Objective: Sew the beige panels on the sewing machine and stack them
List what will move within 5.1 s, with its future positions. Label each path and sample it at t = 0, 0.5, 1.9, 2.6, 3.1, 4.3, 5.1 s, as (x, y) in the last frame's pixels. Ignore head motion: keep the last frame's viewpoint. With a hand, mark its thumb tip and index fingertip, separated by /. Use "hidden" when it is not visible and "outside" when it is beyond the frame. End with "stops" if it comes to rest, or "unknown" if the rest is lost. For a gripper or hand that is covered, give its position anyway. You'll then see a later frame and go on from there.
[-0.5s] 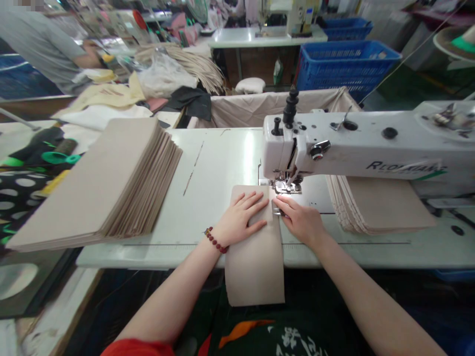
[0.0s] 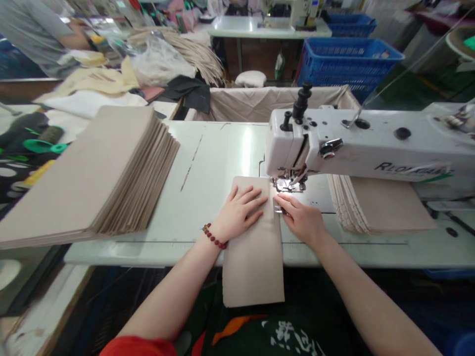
beige fabric panel: (253, 240) (252, 222) (252, 171) (251, 157) (251, 156) (213, 214) (238, 239)
black thread snips: (281, 211) (282, 211) (282, 212) (282, 211) (282, 211) (292, 221) (318, 280)
right hand: (286, 212)/(275, 197) (287, 213)/(275, 198) (287, 212)/(275, 198) (286, 212)/(275, 198) (287, 212)/(275, 198) (296, 226)/(285, 214) (317, 285)/(318, 283)

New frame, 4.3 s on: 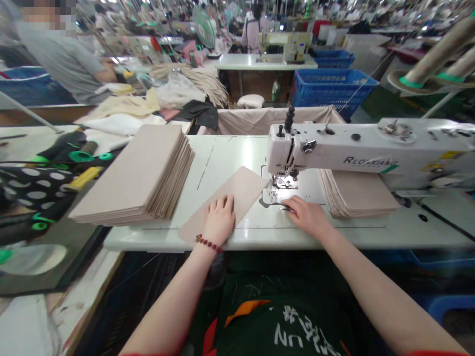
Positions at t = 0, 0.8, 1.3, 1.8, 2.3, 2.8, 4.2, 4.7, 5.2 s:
beige fabric panel: (225, 205) (247, 223) stops
black thread snips: (288, 209) (311, 255) (299, 248) (304, 241) (293, 228) (290, 230) (304, 241) stops
left hand: (231, 210)/(234, 197) (294, 252)/(299, 249) (297, 255)/(293, 255) (282, 229)/(284, 228) (281, 225)/(281, 226) (284, 232)/(283, 231) (293, 241)/(291, 241) (287, 240)/(288, 242) (279, 248)/(281, 246)
right hand: (292, 212)/(283, 204) (311, 258)/(311, 258) (301, 253)/(302, 260) (300, 245)/(303, 248) (291, 234)/(293, 235) (292, 235)/(294, 237) (299, 238)/(298, 250) (297, 238)/(298, 250) (299, 235)/(299, 246)

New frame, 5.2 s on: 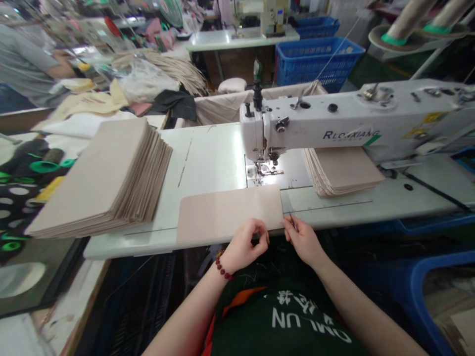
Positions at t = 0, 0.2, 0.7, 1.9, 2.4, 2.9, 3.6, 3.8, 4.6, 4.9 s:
beige fabric panel: (231, 216) (236, 214) (239, 217) hidden (112, 168) (92, 177) stops
beige fabric panel: (347, 167) (347, 167) (347, 167) (346, 169) (348, 169) (298, 214) (244, 245) (248, 226) (249, 221) (248, 220)
black thread snips: (292, 223) (296, 221) (297, 216) (358, 195) (351, 194) (280, 288) (261, 190) (264, 190) stops
left hand: (264, 236)/(266, 234) (230, 212)/(232, 209) (219, 214)/(214, 209) unknown
right hand: (285, 220)/(286, 231) (288, 219)/(290, 230) (289, 217)/(289, 213) (351, 193)/(351, 173) (348, 193)/(342, 175) (282, 271)/(273, 268) (266, 191)/(255, 178) (269, 191)/(260, 179) stops

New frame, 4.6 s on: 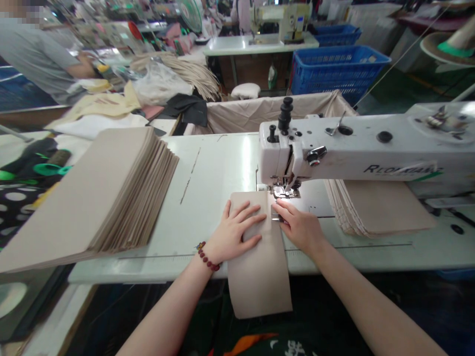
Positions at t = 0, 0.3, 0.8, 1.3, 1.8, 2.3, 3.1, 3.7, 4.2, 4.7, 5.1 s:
beige fabric panel: (258, 254) (258, 253) (255, 248) (252, 227) (252, 206) (250, 188) (249, 165) hidden hidden (247, 166) (240, 185)

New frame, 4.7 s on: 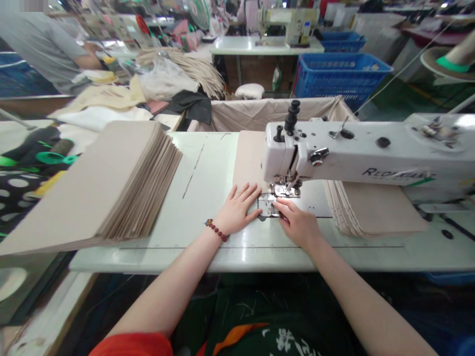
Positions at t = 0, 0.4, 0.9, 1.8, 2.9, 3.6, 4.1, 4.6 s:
beige fabric panel: (250, 164) (243, 182) (236, 240) (234, 244) (234, 240) (88, 176) (101, 179) (91, 181)
beige fabric panel: (383, 207) (383, 207) (383, 207) (383, 207) (383, 207) (383, 207) (384, 209) (316, 260)
black thread snips: (282, 217) (282, 217) (334, 284) (314, 271) (317, 273) (384, 249) (381, 237) outside
left hand: (261, 211)/(263, 188) (247, 193)/(245, 181) (215, 251)/(235, 240) (295, 268)/(296, 275) (237, 237)/(227, 212) (46, 150)/(31, 163) (86, 160)/(40, 160) (301, 257)/(311, 239)
right hand: (283, 217)/(274, 203) (284, 217)/(274, 204) (327, 283)/(316, 270) (312, 276)/(311, 270) (312, 277)/(315, 276) (370, 248)/(372, 227) (377, 238)/(370, 216) outside/(288, 341)

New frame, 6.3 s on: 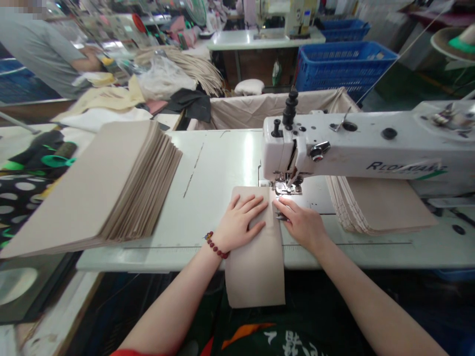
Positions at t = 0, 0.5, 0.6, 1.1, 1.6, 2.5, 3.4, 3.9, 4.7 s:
beige fabric panel: (255, 246) (255, 245) (253, 245) (255, 236) (255, 217) (252, 184) (250, 162) stops
left hand: (264, 222)/(270, 203) (263, 219)/(270, 201) (263, 218)/(270, 200) (259, 214)/(265, 201) (259, 214)/(266, 202) unknown

